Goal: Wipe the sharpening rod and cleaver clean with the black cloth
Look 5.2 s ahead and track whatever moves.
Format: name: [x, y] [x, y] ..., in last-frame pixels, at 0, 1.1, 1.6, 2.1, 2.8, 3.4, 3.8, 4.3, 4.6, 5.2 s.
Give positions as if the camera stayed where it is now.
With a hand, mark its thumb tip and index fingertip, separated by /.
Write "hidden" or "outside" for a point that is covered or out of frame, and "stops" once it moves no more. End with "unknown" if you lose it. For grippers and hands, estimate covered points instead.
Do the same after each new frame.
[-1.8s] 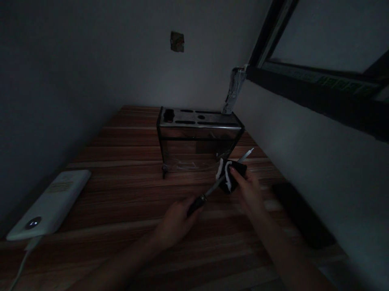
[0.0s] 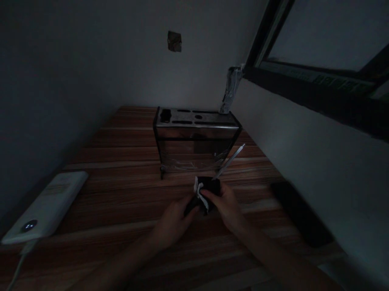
sharpening rod with black handle: [216, 176] [219, 176] [217, 180] [218, 185] [220, 191] [216, 178] [217, 178] [219, 177] [219, 177] [216, 183]
black cloth with white trim: [207, 193] [210, 192] [219, 182] [239, 168] [257, 162] [214, 184] [207, 193] [209, 193] [211, 190] [230, 173]
left hand: [198, 208]/[201, 200] [198, 209]/[202, 203] [198, 209]/[200, 208] [198, 211]/[200, 211] [199, 213]/[201, 212] [197, 209]/[200, 206] [197, 209]/[201, 202] [198, 209]/[202, 201] [199, 208]/[202, 204] [198, 210]/[200, 210]
right hand: [201, 191]/[204, 184] [204, 189]/[206, 183] [216, 178]/[217, 173] [240, 162]/[241, 159] [260, 156]/[260, 153] [210, 182]/[212, 177] [201, 193]/[203, 187] [203, 190]/[204, 186] [208, 186]/[208, 183] [229, 167]/[230, 164]

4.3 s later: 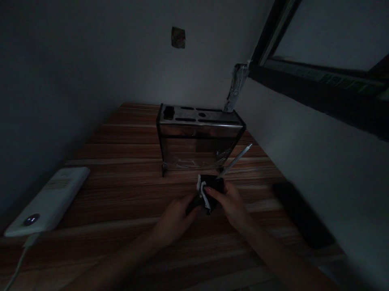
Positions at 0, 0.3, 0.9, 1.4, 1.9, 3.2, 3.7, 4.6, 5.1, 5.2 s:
sharpening rod with black handle: [221, 175] [221, 175] [218, 182] [221, 188] [221, 189] [221, 176] [220, 177] [222, 188] stops
black cloth with white trim: [210, 192] [213, 188] [232, 172] [257, 162] [257, 160] [210, 193] [218, 185] [259, 163] stops
left hand: [199, 207]/[203, 199] [200, 206]/[204, 202] [199, 208]/[201, 208] [200, 210]/[203, 210] [199, 212]/[202, 209] [198, 208]/[202, 203] [199, 207]/[201, 205] [200, 211]/[203, 209] stops
right hand: [205, 188]/[206, 185] [210, 184]/[210, 182] [232, 166]/[232, 163] [259, 156]/[260, 153] [262, 154]/[260, 153] [204, 190]/[206, 185] [214, 181]/[213, 178] [261, 156]/[260, 153] stops

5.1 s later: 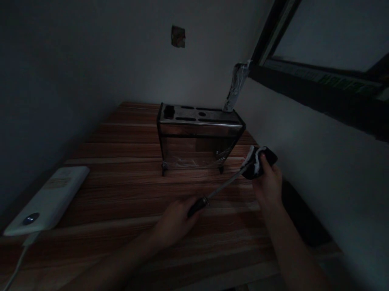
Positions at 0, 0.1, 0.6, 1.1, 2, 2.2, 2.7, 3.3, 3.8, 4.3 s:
sharpening rod with black handle: [221, 188] [221, 187] [217, 178] [220, 177] [217, 181] [219, 181] [222, 188] [219, 181] [220, 175] [220, 175]
black cloth with white trim: [259, 162] [257, 162] [219, 181] [211, 193] [225, 177] [235, 171] [257, 162] [233, 172] [209, 192] [210, 191]
left hand: [200, 211]/[203, 208] [199, 210]/[202, 209] [199, 205]/[201, 206] [198, 207]/[202, 203] [200, 206]/[202, 206] [200, 207]/[201, 208] [200, 211]/[203, 209] [199, 208]/[200, 209] [198, 207]/[203, 199] [198, 207]/[203, 201]
right hand: [261, 154]/[260, 152] [259, 155]/[259, 152] [216, 177]/[214, 175] [205, 190]/[206, 184] [223, 172]/[223, 169] [235, 164]/[236, 161] [262, 156]/[263, 153] [232, 166]/[233, 163] [204, 191]/[206, 185] [206, 188]/[208, 185]

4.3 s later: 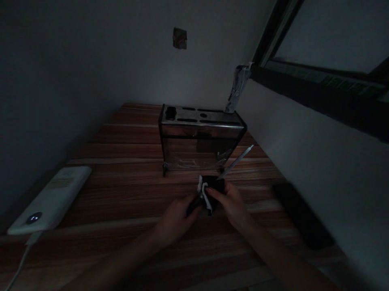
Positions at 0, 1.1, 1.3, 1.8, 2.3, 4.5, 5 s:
sharpening rod with black handle: [221, 176] [220, 182] [221, 183] [223, 187] [224, 188] hidden [166, 91]
black cloth with white trim: [211, 192] [232, 175] [239, 171] [255, 163] [261, 162] hidden hidden
left hand: [199, 208]/[204, 202] [201, 207]/[202, 208] stops
right hand: [207, 189]/[208, 186] [231, 168]/[231, 165] [241, 164]/[240, 160] [259, 156]/[259, 154] [264, 156]/[265, 153] unknown

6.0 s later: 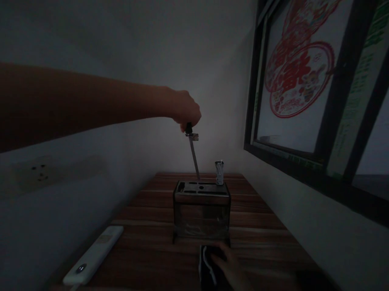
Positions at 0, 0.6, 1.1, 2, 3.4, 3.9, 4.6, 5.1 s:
sharpening rod with black handle: [193, 150] [193, 152] [192, 155] [201, 181] hidden [202, 185] stops
black cloth with white trim: [213, 266] [211, 268] [212, 267] [212, 267] [210, 268] [212, 253] [203, 266] [207, 262]
left hand: [181, 129]/[184, 124] [182, 135]/[186, 131] [180, 138]/[184, 135] [195, 168]/[201, 169] unknown
right hand: [212, 255]/[210, 245] [212, 256]/[210, 247] [213, 254]/[210, 247] [212, 255]/[210, 247] [212, 256]/[211, 247] [213, 256]/[214, 249] [211, 262]/[212, 261] [235, 228]/[228, 225]

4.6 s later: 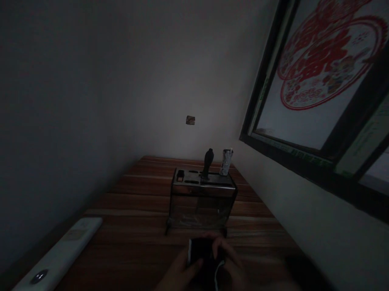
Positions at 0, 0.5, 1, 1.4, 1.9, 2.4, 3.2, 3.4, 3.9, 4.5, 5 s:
black cloth with white trim: [205, 262] [205, 254] [207, 260] [208, 265] [207, 271] [208, 272] [208, 276] [209, 275] [207, 275] [196, 266] [189, 261]
steel cleaver: [226, 164] [226, 164] [226, 164] [226, 164] [225, 167] [226, 168] [221, 158] [225, 149] [261, 119] [218, 224] [200, 227]
left hand: [203, 261]/[206, 244] [202, 252]/[201, 248] unknown
right hand: [217, 260]/[216, 257] [242, 222]/[233, 218] [231, 174]/[221, 169] [221, 170]/[218, 171] [221, 170]/[221, 172] [222, 170]/[222, 172] [229, 142]/[229, 144] [241, 125]/[240, 128] [298, 135]/[305, 125] [238, 265]/[227, 267] [214, 268]/[216, 267]

